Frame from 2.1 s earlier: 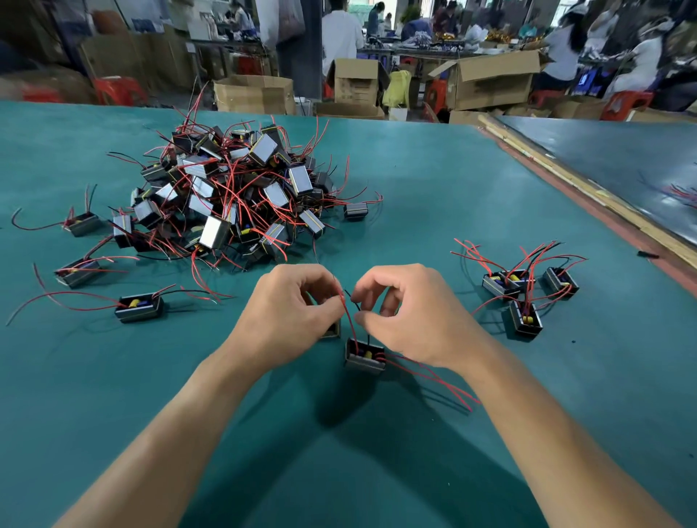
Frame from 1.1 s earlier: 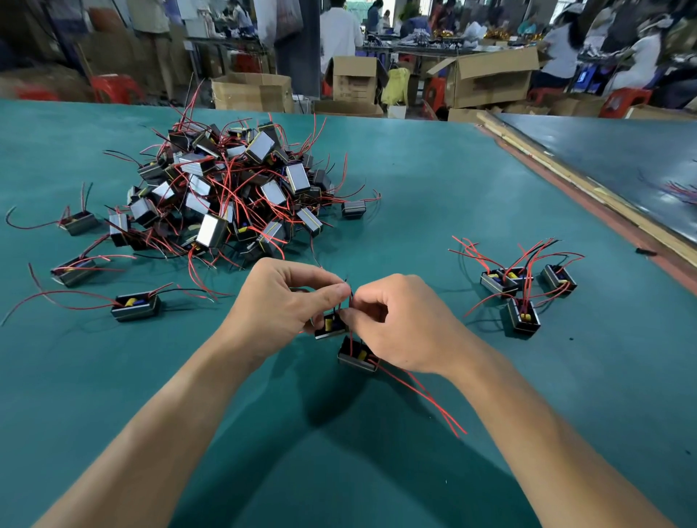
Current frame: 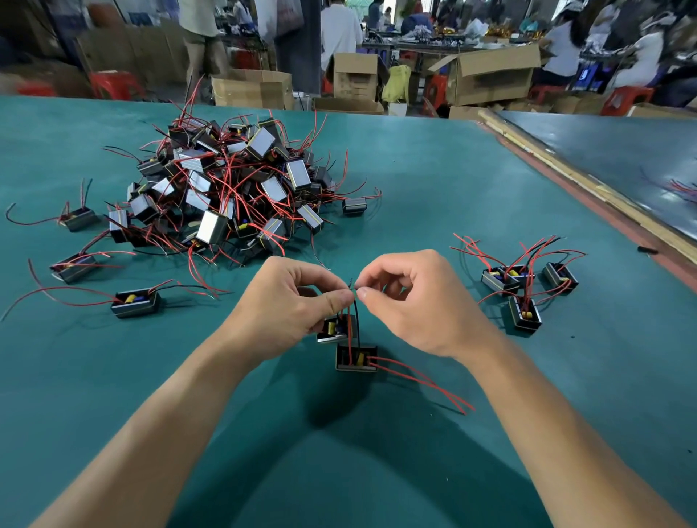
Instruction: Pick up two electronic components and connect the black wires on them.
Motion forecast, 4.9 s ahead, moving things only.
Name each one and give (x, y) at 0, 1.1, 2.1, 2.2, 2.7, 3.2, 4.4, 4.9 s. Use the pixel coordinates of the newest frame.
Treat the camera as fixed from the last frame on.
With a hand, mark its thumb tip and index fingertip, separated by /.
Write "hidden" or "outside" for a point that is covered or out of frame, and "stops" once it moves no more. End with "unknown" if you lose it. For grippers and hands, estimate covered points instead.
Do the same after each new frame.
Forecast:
black electronic component with wires: (356, 358) (355, 362) (356, 361) (356, 361) (355, 362) (356, 364) (355, 376) (356, 376)
left hand: (354, 292)/(350, 301) (361, 310)/(353, 310) (354, 305)/(348, 311) (355, 307)/(350, 313) (358, 306)/(350, 309) (361, 306)/(353, 309) (350, 305)/(349, 318) (352, 307)/(349, 319)
right hand: (358, 290)/(359, 301) (360, 285)/(360, 297) (360, 294)/(349, 297) (359, 296)/(341, 295) (357, 292)/(352, 295) (359, 298)/(348, 297) (357, 300)/(354, 301) (368, 302)/(359, 306)

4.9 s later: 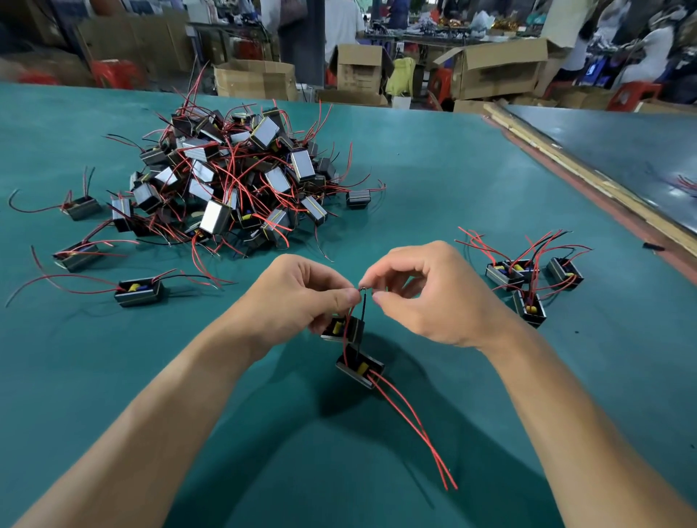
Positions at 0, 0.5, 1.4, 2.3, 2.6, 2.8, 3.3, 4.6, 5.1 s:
black electronic component with wires: (343, 329) (342, 334) (343, 328) (342, 328) (339, 328) (338, 329) (345, 332) (328, 323) (423, 263)
black electronic component with wires: (359, 367) (357, 370) (359, 368) (359, 368) (357, 368) (357, 370) (358, 369) (351, 348) (413, 319)
left hand: (356, 298)/(353, 310) (361, 304)/(357, 312) (361, 293)/(351, 306) (357, 296)/(352, 306) (355, 293)/(350, 305) (354, 298)/(350, 311) (364, 302)/(357, 313) (342, 276)/(343, 291) (225, 238)/(187, 218)
right hand: (372, 294)/(363, 297) (363, 287)/(376, 306) (361, 288)/(364, 297) (366, 290)/(368, 307) (369, 295)/(361, 296) (365, 297)/(358, 294) (363, 283)/(374, 302) (322, 374)/(333, 329) (421, 267)/(438, 264)

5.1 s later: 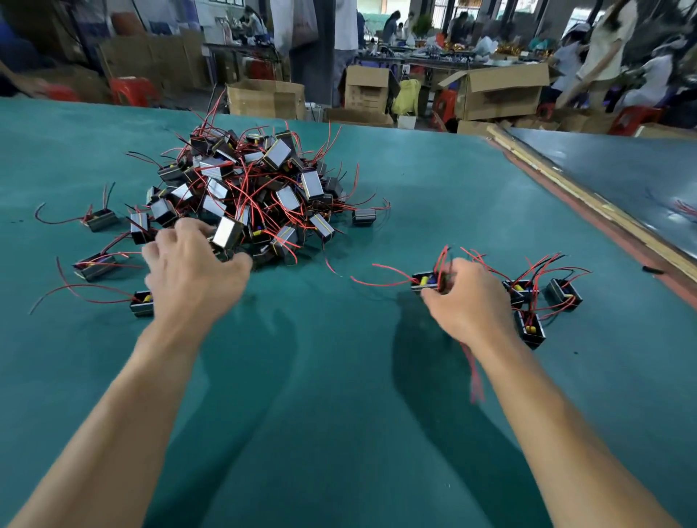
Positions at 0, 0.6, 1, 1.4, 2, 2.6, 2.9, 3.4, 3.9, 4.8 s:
black electronic component with wires: (426, 282) (465, 282) stops
black electronic component with wires: (416, 336) (480, 307) stops
black electronic component with wires: (143, 304) hidden hidden hidden (343, 315) (394, 313) (389, 322) (411, 327) (411, 327) (406, 322)
black electronic component with wires: hidden hidden hidden (310, 352) (312, 356) (318, 342) (328, 337) (322, 331) hidden hidden
left hand: (238, 254)/(203, 234) (241, 278)/(249, 266) (259, 268)/(268, 265) (362, 310)/(363, 325) (308, 278)/(298, 295) (329, 312)/(320, 270) (332, 307)/(316, 264) (322, 292)/(330, 284) (332, 335)/(349, 335) (306, 302)/(327, 300)
right hand: (424, 285)/(440, 283) (394, 298)/(421, 276) (383, 297)/(394, 267) (344, 321)/(343, 316) (349, 340)/(339, 325) (391, 296)/(392, 298) (391, 299)/(387, 296) (424, 296)/(396, 252) (416, 261)/(416, 252) (424, 272)/(427, 259)

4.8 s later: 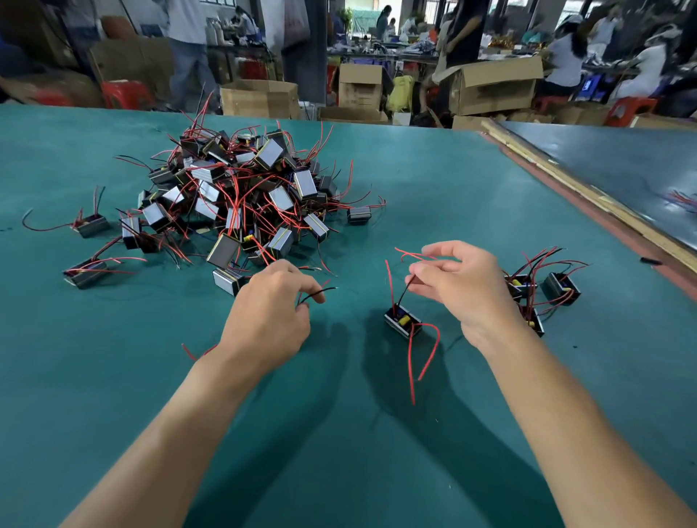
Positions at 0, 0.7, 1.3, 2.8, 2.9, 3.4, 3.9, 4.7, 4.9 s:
black electronic component with wires: (402, 321) (396, 344) (397, 351) (398, 370) stops
left hand: (300, 303)/(322, 301) (308, 318)/(331, 316) (347, 301)/(331, 317) (350, 302)/(356, 298) (351, 305)/(354, 306) (356, 311)/(360, 314) (354, 319)/(363, 324) (358, 318)/(353, 319) (356, 314)/(338, 311)
right hand: (420, 269)/(422, 256) (377, 294)/(373, 303) (370, 305)/(376, 324) (368, 305)/(368, 307) (366, 303)/(366, 304) (359, 304)/(360, 306) (360, 307)/(357, 298) (362, 311)/(361, 311) (361, 314)/(360, 318)

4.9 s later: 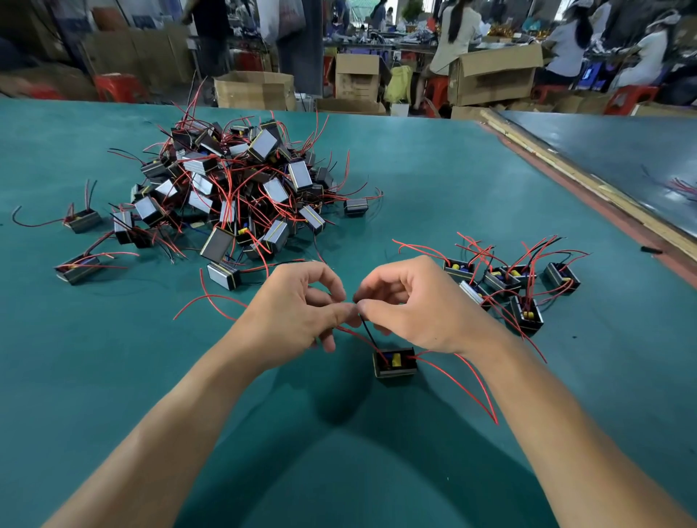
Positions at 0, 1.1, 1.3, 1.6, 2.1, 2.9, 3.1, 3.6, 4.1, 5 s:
black electronic component with wires: (394, 363) (393, 361) (393, 360) (395, 362) (398, 372) (390, 373) (390, 373) (388, 373) (386, 371) (380, 369)
left hand: (353, 306)/(334, 302) (349, 312)/(360, 313) (363, 315)/(361, 312) (357, 317)/(358, 316) (357, 318)/(358, 320) (356, 310)/(357, 316) (355, 308)/(354, 316) (352, 310)/(353, 320) stops
right hand: (358, 305)/(357, 310) (356, 305)/(356, 297) (357, 299)/(358, 293) (359, 297)/(355, 300) (367, 310)/(371, 324) (361, 299)/(368, 314) (361, 302)/(369, 314) (358, 300)/(363, 309) (358, 302)/(351, 302) (353, 302)/(354, 304)

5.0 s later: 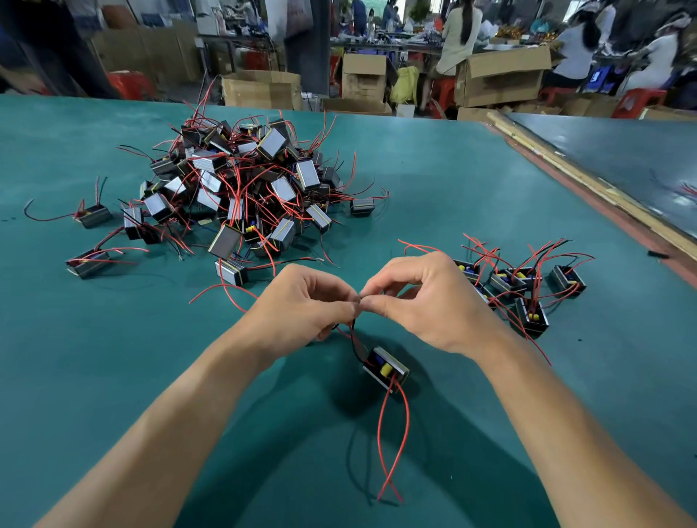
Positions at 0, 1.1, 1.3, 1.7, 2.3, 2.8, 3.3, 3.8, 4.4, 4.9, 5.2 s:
black electronic component with wires: (386, 369) (392, 375) (392, 375) (392, 377) (390, 375) (386, 353) (383, 350) (395, 360) (398, 368) stops
black electronic component with wires: hidden hidden hidden hidden (314, 340) hidden hidden hidden (294, 361) stops
left hand: (355, 308)/(357, 316) (359, 309)/(361, 318) (358, 307)/(360, 317) (362, 310)/(361, 318) (347, 294)/(351, 307) (339, 294)/(341, 300) (334, 301)/(335, 296) (338, 320)/(345, 317) (345, 294)/(349, 306) (342, 293)/(352, 295) (351, 298)/(349, 300)
right hand: (360, 301)/(361, 304) (366, 303)/(369, 312) (367, 304)/(371, 315) (368, 308)/(378, 317) (343, 347)/(370, 348) (369, 316)/(380, 331) (377, 300)/(369, 303) (370, 303)/(366, 312) (373, 305)/(368, 312) (365, 303)/(362, 305) (364, 300)/(362, 302)

